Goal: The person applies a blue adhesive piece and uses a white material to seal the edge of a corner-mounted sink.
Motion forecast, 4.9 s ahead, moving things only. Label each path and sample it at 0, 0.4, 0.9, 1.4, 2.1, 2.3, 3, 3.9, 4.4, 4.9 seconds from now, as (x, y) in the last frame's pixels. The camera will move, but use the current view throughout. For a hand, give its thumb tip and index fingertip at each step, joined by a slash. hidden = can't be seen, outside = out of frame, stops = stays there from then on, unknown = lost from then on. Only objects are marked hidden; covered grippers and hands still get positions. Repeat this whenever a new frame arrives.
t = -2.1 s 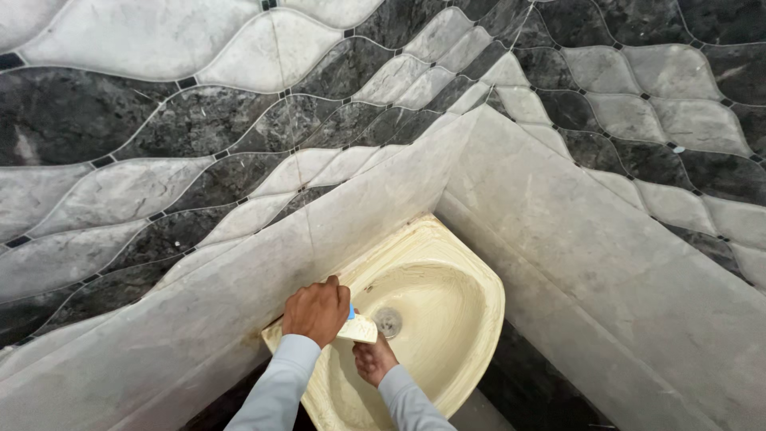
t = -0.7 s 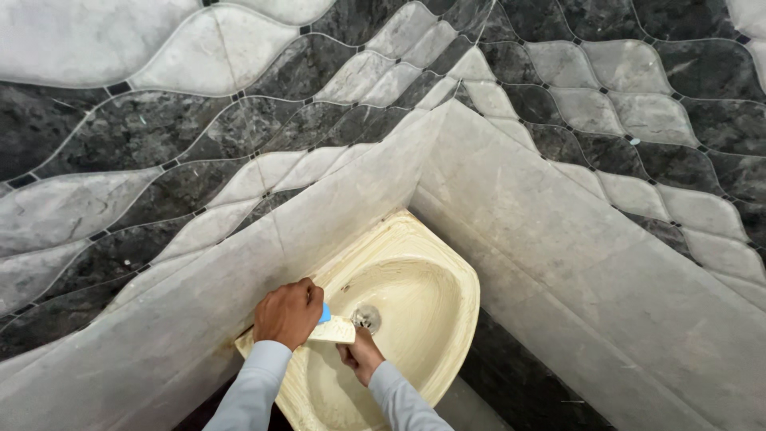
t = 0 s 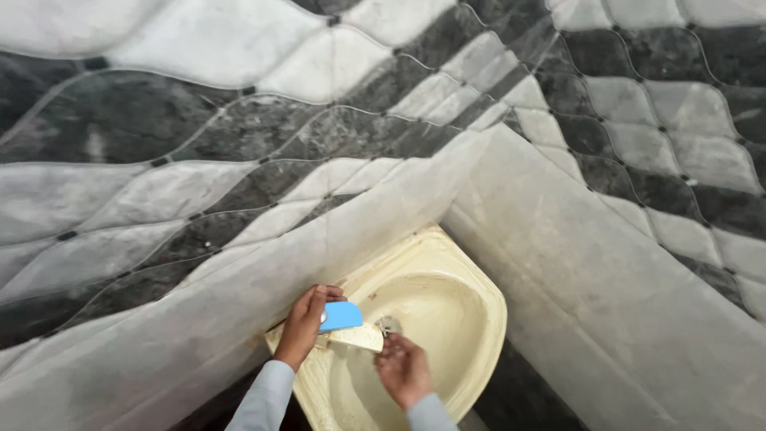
right hand: (395, 333)/(390, 333) (354, 376)/(365, 332) (356, 390)/(365, 340) (338, 391)/(348, 339) (369, 346)/(358, 341) (369, 345)/(358, 339) (399, 338)/(392, 335) (334, 378)/(342, 333) (354, 375)/(360, 330) (365, 370)/(368, 330)

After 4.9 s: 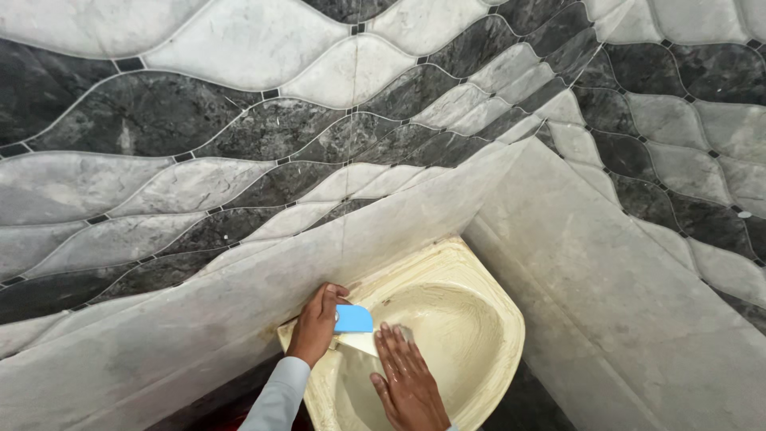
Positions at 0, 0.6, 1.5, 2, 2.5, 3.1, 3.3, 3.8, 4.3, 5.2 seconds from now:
left hand: (329, 287)/(345, 295) (323, 287)/(339, 294) (270, 338)/(283, 333) (282, 337)/(286, 334) (278, 334)/(290, 338) (280, 332)/(294, 340) (277, 331)/(291, 340) (360, 296)/(356, 300) (381, 288)/(362, 312) (380, 287)/(360, 313)
right hand: (372, 371)/(379, 332) (380, 335)/(371, 331) (378, 331)/(347, 336) (368, 356)/(356, 359) (302, 351)/(308, 332) (298, 378)/(304, 344) (310, 410)/(310, 379) (387, 362)/(374, 361) (374, 344)/(363, 343) outside/(349, 425)

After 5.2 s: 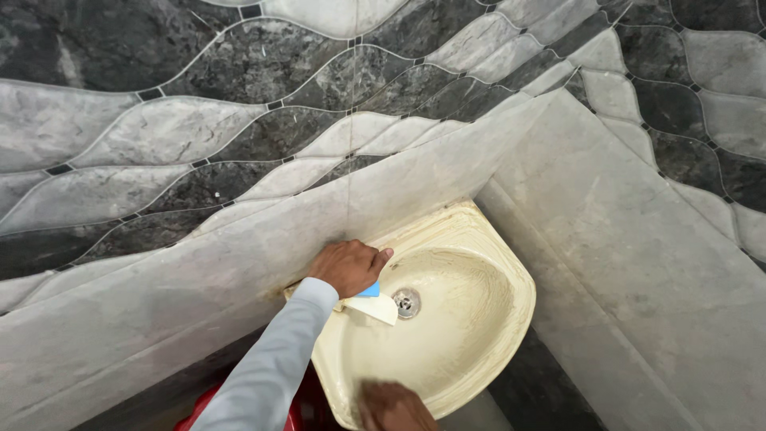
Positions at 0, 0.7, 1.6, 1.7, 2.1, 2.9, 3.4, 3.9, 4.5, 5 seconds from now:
left hand: (389, 251)/(367, 277) (385, 250)/(366, 274) (383, 247)/(366, 265) (382, 248)/(365, 265) (381, 247)/(364, 267) (380, 247)/(364, 266) (375, 248)/(360, 264) (376, 249)/(360, 268) (376, 250)/(362, 266) (372, 254)/(361, 265)
right hand: (357, 404)/(355, 383) (383, 413)/(373, 389) (380, 318)/(371, 315) (362, 334)/(355, 338) (360, 365)/(341, 379) (428, 421)/(419, 404) (384, 303)/(371, 298) (435, 364)/(419, 377) (411, 346)/(420, 312) (401, 348)/(409, 326)

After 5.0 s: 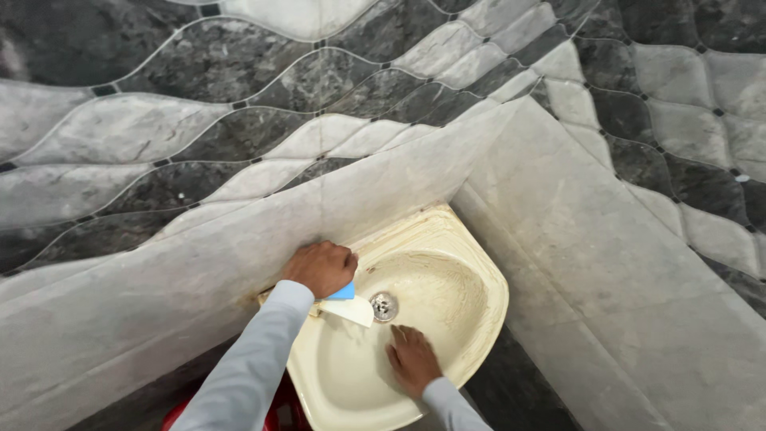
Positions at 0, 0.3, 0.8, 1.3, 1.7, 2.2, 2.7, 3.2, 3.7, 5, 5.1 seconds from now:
right hand: (384, 349)/(391, 328) (364, 304)/(353, 301) (364, 297)/(352, 293) (363, 309)/(352, 306) (399, 246)/(377, 245) (364, 314)/(351, 310) (432, 223)/(417, 222) (436, 238)/(435, 229) (372, 320)/(359, 320) (369, 303)/(356, 305) (373, 312)/(355, 311)

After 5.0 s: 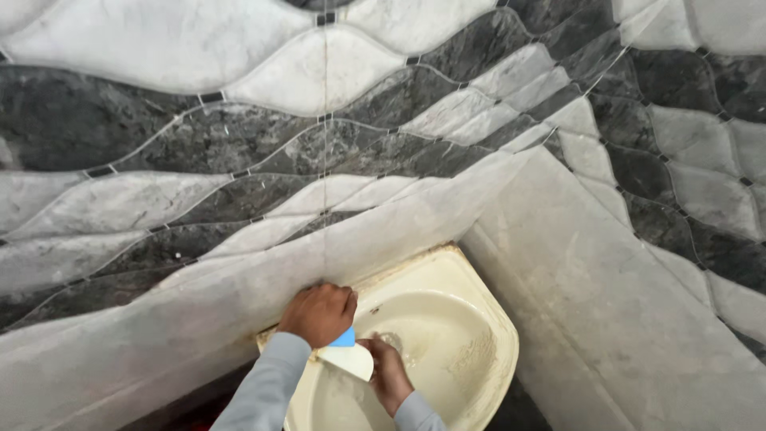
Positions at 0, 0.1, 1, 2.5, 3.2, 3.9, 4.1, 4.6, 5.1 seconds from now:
right hand: (367, 343)/(354, 343) (371, 352)/(352, 350) (457, 259)/(444, 261) (359, 356)/(347, 354) (445, 276)/(428, 269) (463, 353)/(441, 350) (370, 352)/(354, 353) (381, 348)/(375, 343) (498, 284)/(476, 284)

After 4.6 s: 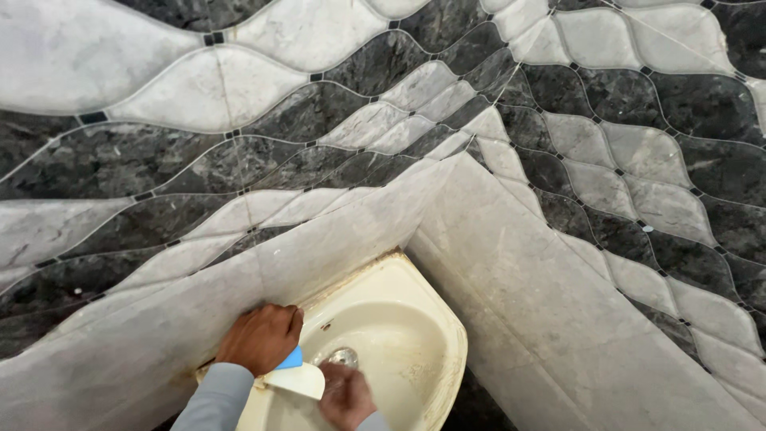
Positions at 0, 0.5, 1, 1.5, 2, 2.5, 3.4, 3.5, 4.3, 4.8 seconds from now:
right hand: (336, 363)/(329, 359) (446, 282)/(426, 285) (408, 395)/(389, 400) (315, 366)/(302, 364) (420, 371)/(413, 373) (393, 404)/(406, 363) (385, 408)/(403, 370) outside/(366, 391) (440, 377)/(448, 380) (382, 407)/(364, 412)

